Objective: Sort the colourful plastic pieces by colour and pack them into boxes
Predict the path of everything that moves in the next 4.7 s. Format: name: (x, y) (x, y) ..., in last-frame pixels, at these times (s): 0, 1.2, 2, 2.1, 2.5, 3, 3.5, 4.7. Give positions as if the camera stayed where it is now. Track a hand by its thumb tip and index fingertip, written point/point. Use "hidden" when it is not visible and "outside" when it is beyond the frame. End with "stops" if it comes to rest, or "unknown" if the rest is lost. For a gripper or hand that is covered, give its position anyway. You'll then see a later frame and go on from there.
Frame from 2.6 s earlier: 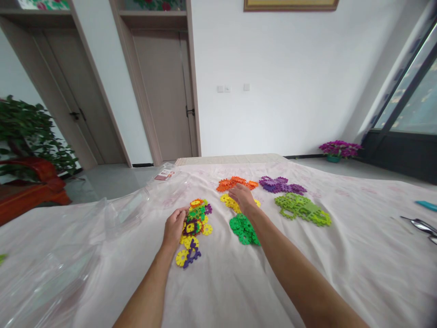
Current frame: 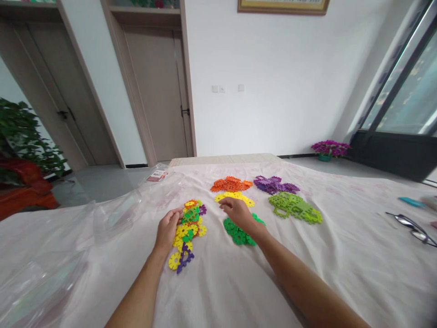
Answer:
long purple notched piece: (185, 258) (185, 258) (188, 251) (192, 240) (225, 210) (263, 187) hidden hidden
yellow snowflake disc: (201, 231) (234, 200) hidden hidden hidden hidden hidden hidden
yellow snowflake disc: hidden hidden hidden (194, 247) (194, 247) (194, 247) (194, 247) (225, 204)
right hand: (224, 207)/(219, 205) (233, 198)/(231, 199) (188, 255)/(186, 250) (194, 241)/(193, 241) (225, 203)/(228, 211) (257, 191)/(264, 190) (215, 220)/(207, 219) (227, 208)/(221, 200)

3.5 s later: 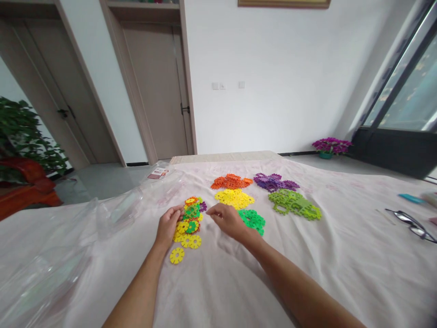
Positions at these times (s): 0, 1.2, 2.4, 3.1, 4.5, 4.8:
yellow snowflake disc: (195, 241) (225, 201) hidden hidden hidden hidden
green snowflake disc: (192, 227) (192, 227) (194, 228) (239, 214) hidden hidden
yellow snowflake disc: hidden hidden (196, 234) (196, 234) (231, 196) hidden
right hand: (214, 216)/(207, 215) (227, 205)/(221, 197) (197, 228)/(195, 229) (241, 209)/(237, 211) (230, 201)/(228, 191) (206, 226)/(203, 217)

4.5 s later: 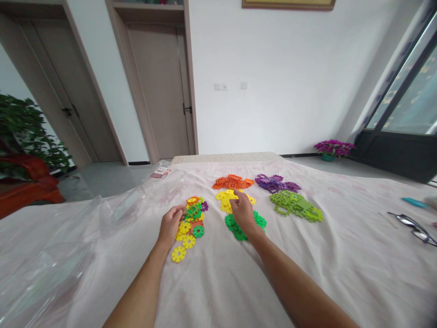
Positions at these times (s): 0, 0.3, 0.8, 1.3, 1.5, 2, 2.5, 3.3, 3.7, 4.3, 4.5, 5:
green snowflake disc: (198, 231) (198, 231) (200, 232) (224, 217) (231, 218) hidden hidden hidden hidden hidden hidden hidden
orange square piece: (196, 224) (196, 224) (196, 224) (196, 224) (196, 224) (198, 229) (198, 225) (228, 184) stops
yellow snowflake disc: (178, 254) (178, 254) (178, 254) (178, 254) (178, 254) (178, 254) (178, 254) (178, 254) (178, 254) (196, 235) (201, 229) (200, 236)
yellow snowflake disc: (188, 241) (188, 241) (188, 241) (188, 241) (188, 241) (188, 241) (188, 241) (188, 241) (188, 241) (202, 228) (203, 220) hidden
left hand: (183, 210)/(185, 207) (183, 210)/(185, 207) (183, 210)/(185, 208) (183, 211)/(185, 208) (183, 210)/(185, 208) (183, 210)/(185, 208) (183, 210)/(185, 208) (182, 209)/(185, 207) (182, 246)/(184, 212) (210, 236)/(198, 211) (205, 226)/(199, 204) (184, 221)/(189, 213)
right hand: (232, 201)/(229, 191) (207, 225)/(205, 216) (198, 234)/(195, 232) (227, 214)/(222, 215) (234, 212)/(235, 217) (200, 239)/(197, 229) (204, 225)/(204, 230) (211, 214)/(206, 211) (208, 225)/(201, 219) (213, 222)/(206, 214) (211, 222)/(205, 216) (203, 227)/(203, 223)

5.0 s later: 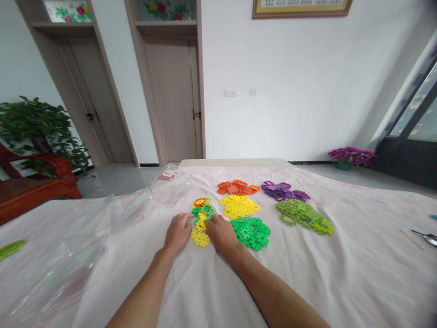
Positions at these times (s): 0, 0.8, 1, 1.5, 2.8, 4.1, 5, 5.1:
yellow snowflake disc: (204, 220) (235, 202) (237, 205) hidden hidden hidden hidden hidden
left hand: (188, 224)/(192, 216) (189, 225)/(195, 220) (189, 225)/(195, 219) (190, 224)/(195, 219) (191, 223)/(197, 219) (191, 224)/(196, 220) (190, 215)/(192, 207) (194, 211)/(195, 202)
right hand: (206, 231)/(206, 227) (240, 202)/(239, 200) (243, 205)/(241, 202) (232, 225)/(231, 228) (208, 220)/(208, 219) (244, 202)/(236, 198) (211, 223)/(208, 221) (211, 223)/(209, 223)

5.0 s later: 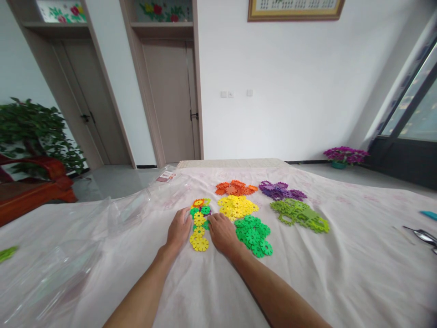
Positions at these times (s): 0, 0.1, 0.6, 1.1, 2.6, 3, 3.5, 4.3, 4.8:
yellow snowflake disc: (201, 244) (201, 244) (201, 244) (201, 244) (201, 244) (201, 244) (201, 244) (201, 244) (208, 233)
lime green plastic piece: (206, 201) (206, 201) (209, 205) (206, 215) (269, 205) (269, 205) (269, 205) hidden hidden
purple square piece: hidden hidden hidden hidden (204, 220) (207, 221) (226, 211) (267, 191) hidden
left hand: (189, 216)/(191, 208) (192, 212)/(194, 203) (206, 209)/(209, 205) (201, 211)/(203, 207) (192, 209)/(195, 206) (194, 211)/(198, 209) (191, 210)/(196, 207) (199, 229)/(199, 209) (207, 248)/(204, 221)
right hand: (210, 224)/(207, 221) (210, 224)/(208, 224) (215, 223)/(210, 220) (213, 219)/(210, 219) (211, 229)/(206, 216) (213, 224)/(207, 216) (229, 211)/(227, 210) (264, 204)/(263, 196) (224, 214)/(218, 209)

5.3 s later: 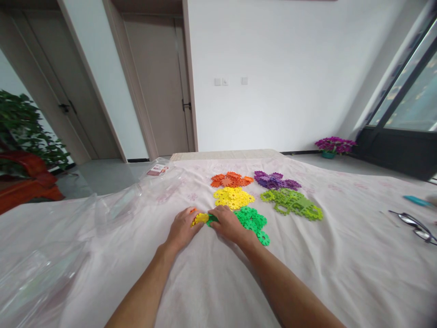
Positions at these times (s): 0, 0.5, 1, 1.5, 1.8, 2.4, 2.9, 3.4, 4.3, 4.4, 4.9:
green snowflake disc: (212, 220) (211, 219) (226, 205) hidden hidden hidden hidden hidden hidden hidden hidden
green snowflake disc: hidden hidden (211, 223) (211, 223) (211, 223) (211, 223) (211, 223) (211, 223) (211, 223) (211, 223) (227, 216)
left hand: (203, 222)/(204, 214) (195, 217)/(197, 211) (181, 213)/(184, 208) (182, 214)/(186, 211) stops
right hand: (212, 223)/(208, 217) (211, 217)/(212, 219) (228, 201)/(223, 195) unknown

